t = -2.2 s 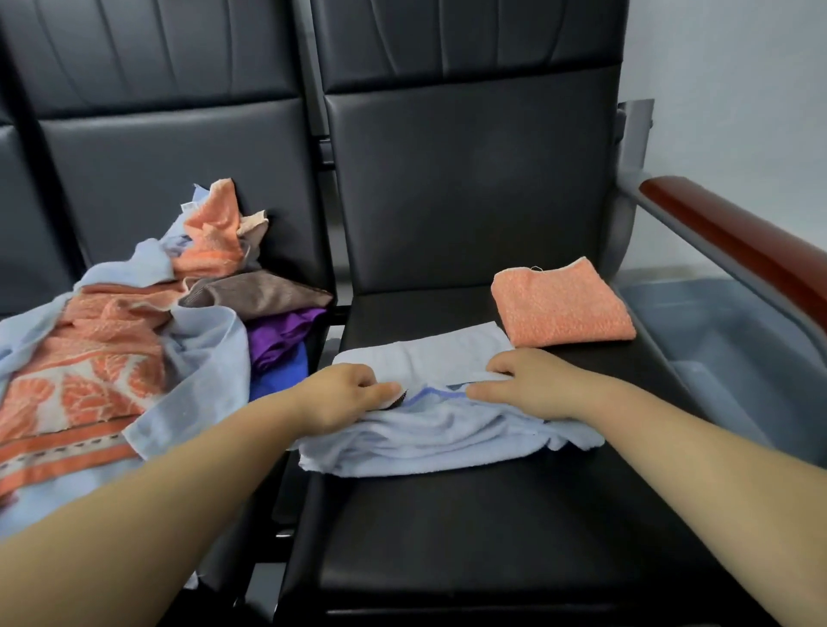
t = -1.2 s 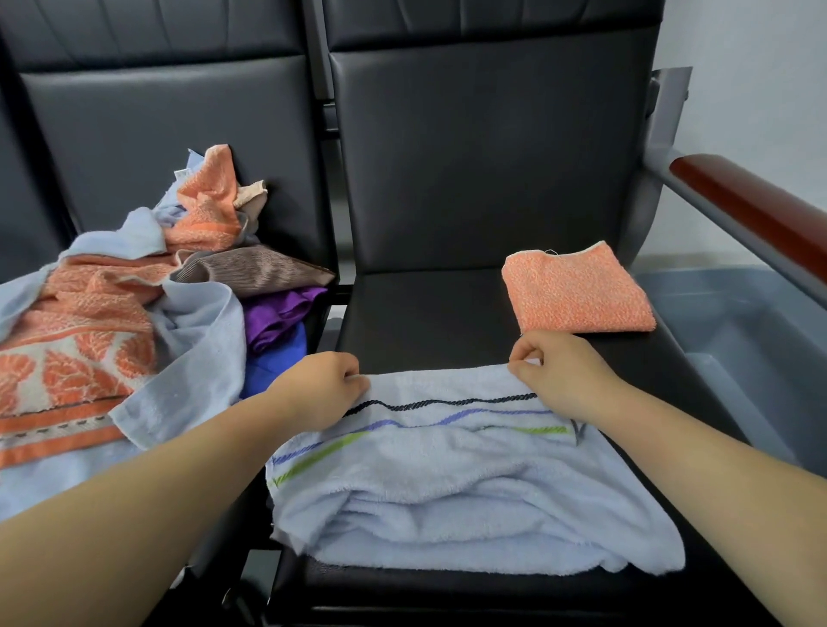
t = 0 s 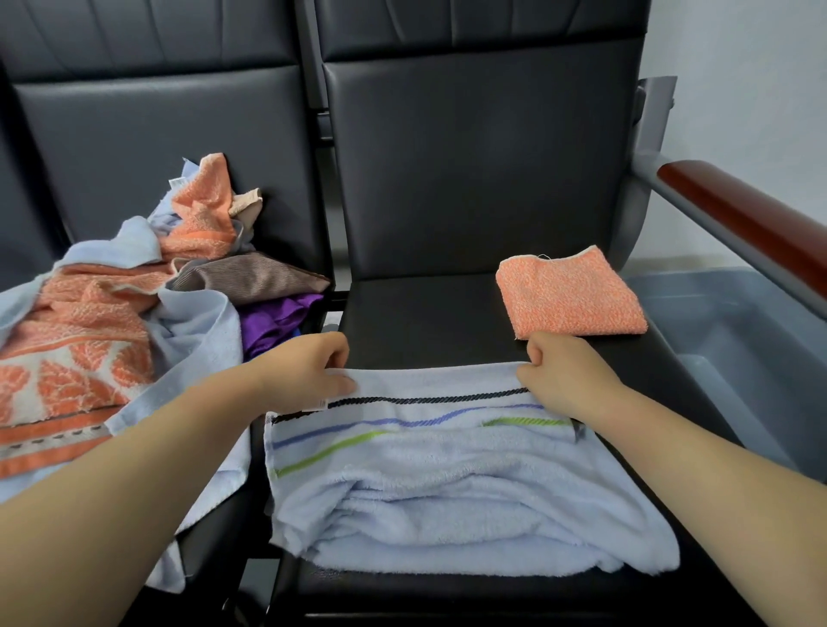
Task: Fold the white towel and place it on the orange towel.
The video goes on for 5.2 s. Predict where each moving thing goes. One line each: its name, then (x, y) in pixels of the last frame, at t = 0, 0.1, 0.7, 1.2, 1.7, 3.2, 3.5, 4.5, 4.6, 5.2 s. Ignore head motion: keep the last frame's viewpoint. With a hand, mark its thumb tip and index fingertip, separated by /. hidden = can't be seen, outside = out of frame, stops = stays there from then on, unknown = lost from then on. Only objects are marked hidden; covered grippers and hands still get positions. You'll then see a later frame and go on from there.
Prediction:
white towel with thin stripes: (463, 472) (464, 470) (459, 465) (410, 314) (401, 268) (477, 444) (476, 429) (473, 418) (478, 418) (465, 412)
left hand: (352, 383)/(331, 370) (343, 381)/(318, 368) (301, 378)/(285, 367) (241, 240)/(233, 257) (240, 308)/(227, 318) (342, 399)/(343, 402) (340, 364)/(341, 370) (356, 363)/(335, 358) (379, 365)/(358, 354) (425, 400)/(429, 366)
right hand: (530, 367)/(541, 371) (532, 361)/(545, 365) (542, 356)/(533, 351) (526, 222)/(520, 221) (536, 286)/(535, 282) (614, 382)/(601, 390) (610, 350)/(592, 350) (590, 353)/(592, 369) (578, 358)/(583, 361) (505, 450)/(493, 454)

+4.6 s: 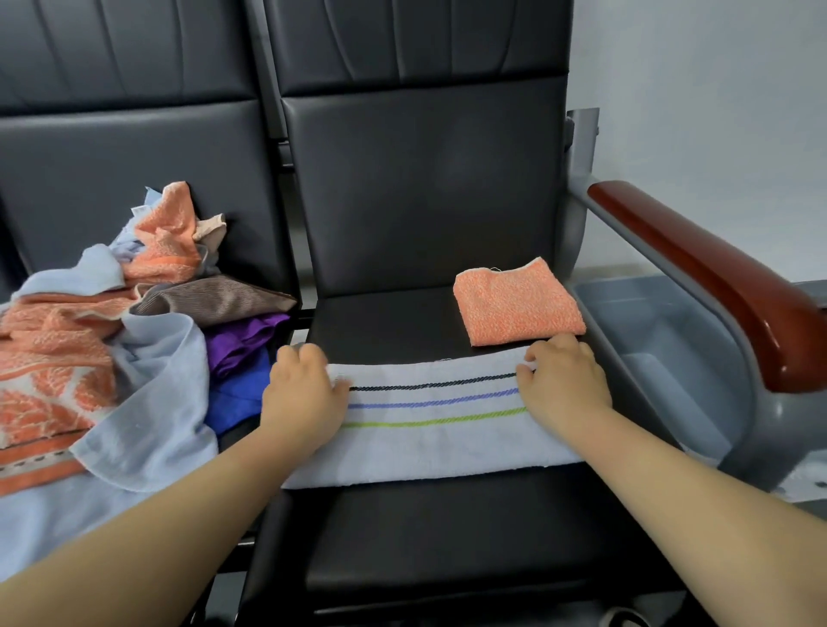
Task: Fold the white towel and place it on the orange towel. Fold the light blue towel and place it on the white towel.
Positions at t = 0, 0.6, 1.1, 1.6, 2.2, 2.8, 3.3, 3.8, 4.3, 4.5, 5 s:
white towel with thin stripes: (437, 420) (422, 413) (426, 415) (416, 388) (414, 449) (412, 419) (413, 418) (505, 285) (506, 299) (514, 286) (514, 286)
left hand: (342, 377)/(322, 368) (387, 407)/(391, 376) (389, 522)/(423, 482) (378, 418)/(366, 424) (328, 413)/(338, 414) (342, 370)/(333, 382) (348, 390)/(343, 399) (453, 257)/(451, 266) (465, 285)/(451, 291) (462, 306)/(442, 310) (320, 346)/(298, 346)
right hand: (524, 360)/(530, 363) (458, 447)/(449, 452) (455, 457)/(456, 457) (459, 467)/(482, 463) (469, 414)/(473, 412) (453, 372)/(459, 367) (451, 389)/(463, 393) (552, 261)/(563, 268) (555, 279)/(572, 288) (568, 303)/(589, 317) (387, 370)/(403, 362)

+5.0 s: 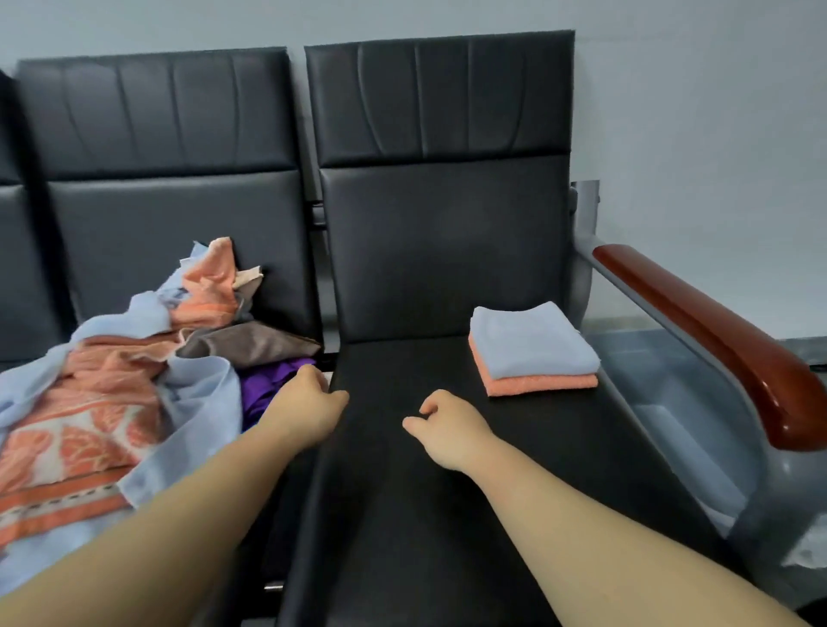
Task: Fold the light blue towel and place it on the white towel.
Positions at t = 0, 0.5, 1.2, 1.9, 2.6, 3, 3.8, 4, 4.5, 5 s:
light blue towel: (41, 371) (41, 371) (37, 333) (117, 408) (182, 411) (422, 448) (448, 458) (434, 457) (444, 468) (425, 452)
orange leaf-patterned towel: (84, 427) (84, 427) (58, 431) hidden hidden (187, 379) stops
left hand: (344, 391)/(324, 391) (122, 351)/(105, 351) (15, 336)/(35, 356) (55, 334)/(66, 347) (101, 303)/(112, 305) (361, 387)/(365, 378) (405, 383)/(410, 392) (378, 379)/(376, 386) (466, 434)/(445, 431) (394, 363)/(405, 382)
right hand: (406, 416)/(420, 408) (207, 382)/(221, 382) (87, 384)/(122, 388) (137, 285)/(128, 288) (161, 280)/(150, 309) (434, 396)/(422, 365) (455, 451)/(460, 449) (458, 464)/(474, 464) (463, 392)/(450, 401) (434, 411)/(452, 420)

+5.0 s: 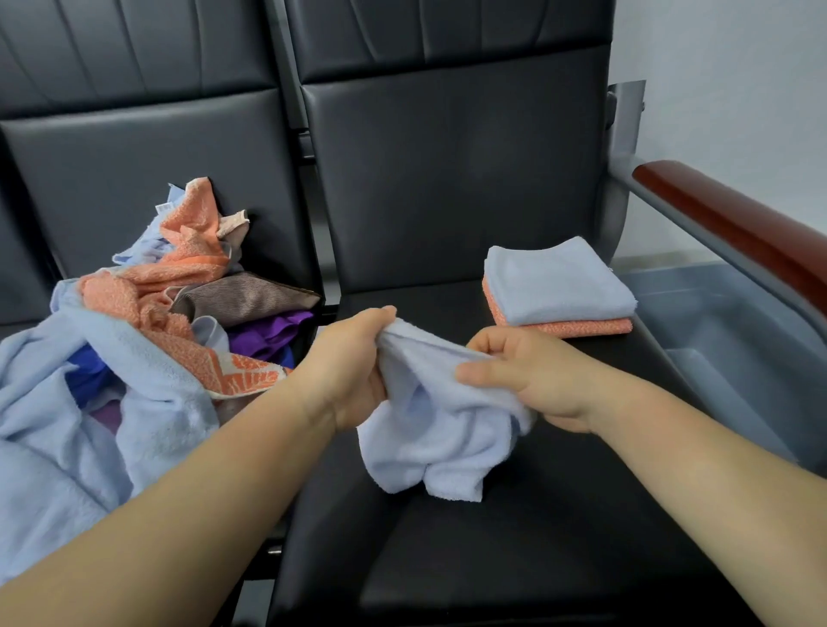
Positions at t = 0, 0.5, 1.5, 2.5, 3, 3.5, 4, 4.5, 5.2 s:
light blue towel: (437, 414) (437, 416) (435, 415) (429, 398) (436, 371) (439, 363) (441, 357) (443, 358) (431, 346)
left hand: (398, 313)/(413, 335) (399, 319)/(385, 331) (407, 362)/(372, 368) (415, 352)/(393, 343) (382, 316)/(385, 317) (388, 313)/(403, 286) (393, 321)/(397, 317) (396, 347)/(388, 350) (374, 311)/(382, 304)
right hand: (446, 368)/(468, 378) (469, 348)/(486, 360) (476, 371)/(501, 368) (478, 401)/(501, 391) (467, 406)/(461, 369) (475, 395)/(468, 365) (470, 354)/(462, 341) (472, 357)/(473, 359) (468, 358)/(467, 353)

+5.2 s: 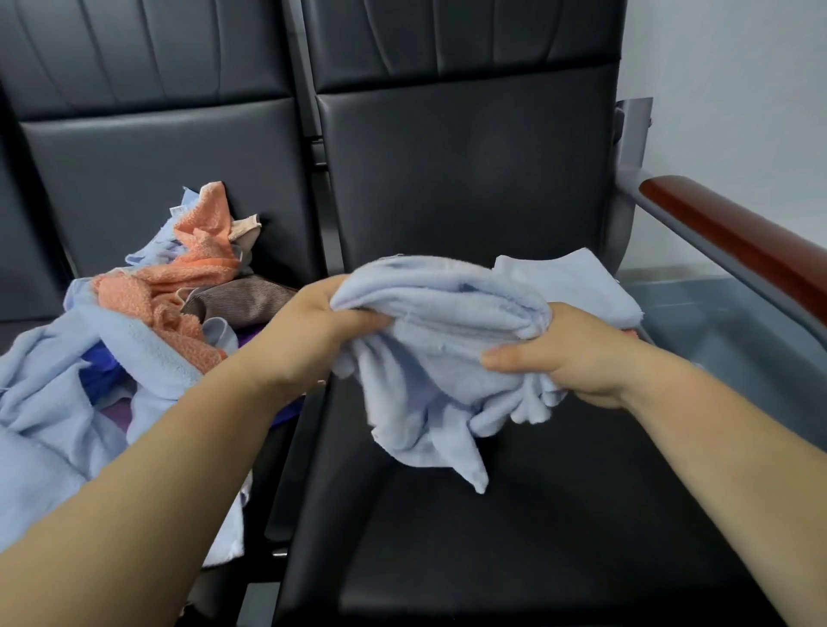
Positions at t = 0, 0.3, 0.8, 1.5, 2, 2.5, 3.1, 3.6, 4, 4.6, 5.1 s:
light blue towel: (442, 352) (452, 368) (436, 362) (440, 375) (434, 355) (423, 205) (434, 427) (450, 483) stops
left hand: (387, 315)/(394, 309) (419, 399)/(412, 372) (417, 331)/(425, 311) (387, 413)/(387, 389) (403, 359)/(411, 336) (315, 245)/(315, 227) (382, 459)/(352, 441) (397, 433)/(370, 452) (359, 424)/(349, 429) (350, 401)/(337, 418) (344, 408)/(332, 419)
right hand: (479, 364)/(476, 359) (496, 365)/(525, 374) (502, 374)/(523, 376) (510, 363)/(532, 372) (504, 396)/(523, 383) (487, 200)/(488, 211) (492, 435)/(525, 418) (503, 453)/(532, 456) (534, 405)/(525, 393) (525, 391)/(538, 397) (529, 374)/(537, 382)

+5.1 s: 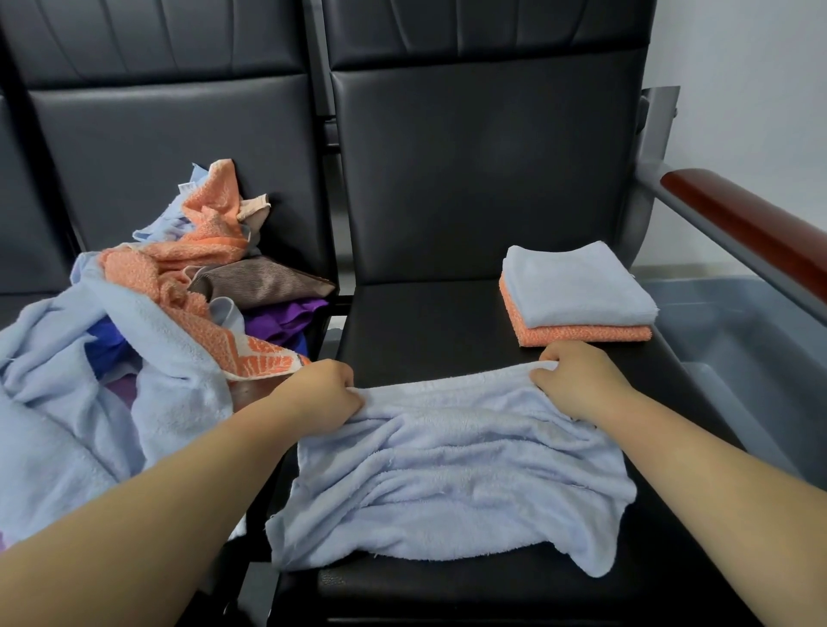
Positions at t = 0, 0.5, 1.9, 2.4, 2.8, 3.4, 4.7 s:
light blue towel: (455, 468) (456, 472) (374, 197) (423, 375) (428, 427) (456, 452) (482, 410)
left hand: (349, 394)/(338, 404) (359, 394)/(350, 390) (151, 70)/(165, 91) (270, 391)/(266, 401) (284, 434)/(271, 444) (309, 417)/(318, 425) (367, 343)/(352, 337)
right hand: (539, 367)/(546, 376) (540, 378)/(553, 383) (595, 63)/(584, 88) (557, 413)/(572, 422) (564, 423)/(584, 433) (572, 402)/(579, 424) (599, 352)/(614, 359)

